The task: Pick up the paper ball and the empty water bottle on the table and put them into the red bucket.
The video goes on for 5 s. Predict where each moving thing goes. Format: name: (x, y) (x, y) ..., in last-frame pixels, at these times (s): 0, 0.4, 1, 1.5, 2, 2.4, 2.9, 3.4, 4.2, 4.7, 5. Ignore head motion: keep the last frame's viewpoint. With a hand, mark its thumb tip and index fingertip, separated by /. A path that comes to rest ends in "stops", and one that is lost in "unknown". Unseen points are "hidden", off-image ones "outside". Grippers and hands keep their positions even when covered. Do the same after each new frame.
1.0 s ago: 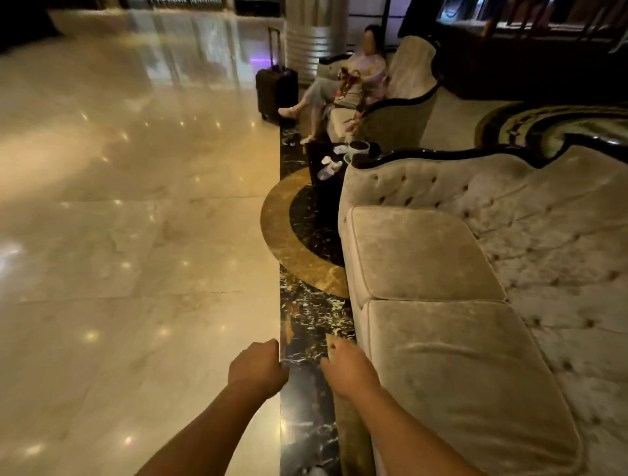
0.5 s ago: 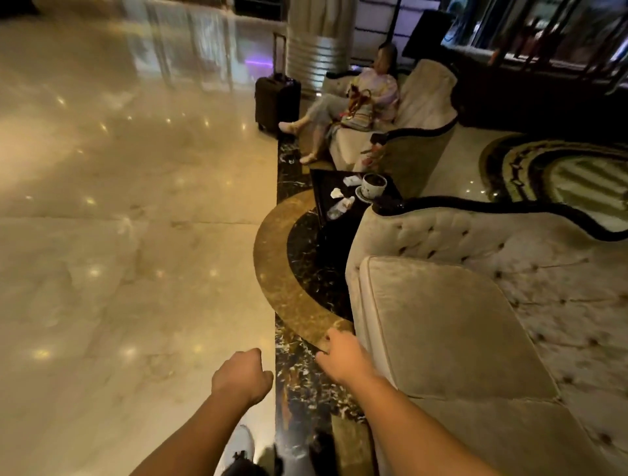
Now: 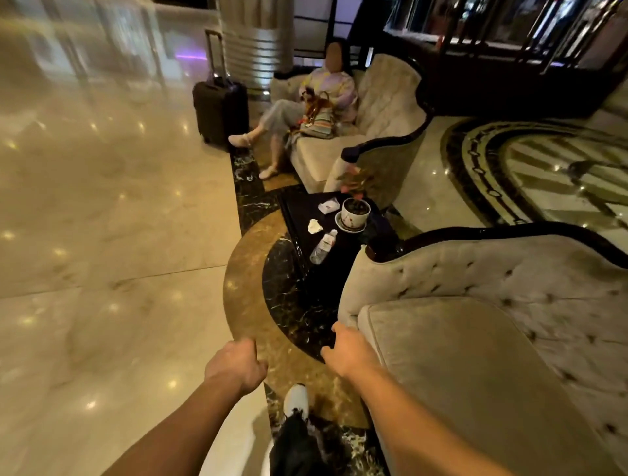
empty clear plastic water bottle: (323, 247) (323, 247) (323, 247) (323, 247) (323, 245) (326, 226) (328, 203) (364, 261) outside hidden hidden
left hand: (265, 358)/(255, 354) (285, 248)/(280, 250) (296, 197)/(295, 198) (314, 225)/(323, 216) (317, 226)/(318, 229) (316, 212)/(315, 215) (332, 186)/(323, 186) (363, 237)/(366, 242) outside unknown
right hand: (324, 343)/(333, 326) (319, 239)/(328, 236) (315, 207)/(326, 211) (316, 232)/(335, 226) (318, 239)/(333, 227) (321, 215)/(342, 214) (323, 185)/(341, 197) (344, 233)/(379, 249) unknown

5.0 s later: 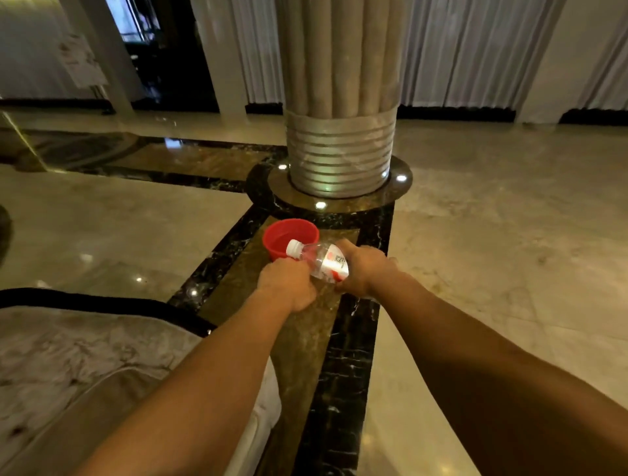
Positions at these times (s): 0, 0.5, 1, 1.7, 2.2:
empty clear plastic water bottle: (336, 264) (326, 198) (312, 179) (307, 194) (295, 213)
left hand: (307, 280)/(301, 280) (303, 207)/(300, 212) (285, 184)/(286, 182) (280, 193)/(278, 193) (281, 206)/(280, 208)
right hand: (332, 288)/(333, 244) (322, 202)/(330, 187) (307, 175)/(314, 172) (300, 187)/(308, 188) (287, 200)/(301, 204)

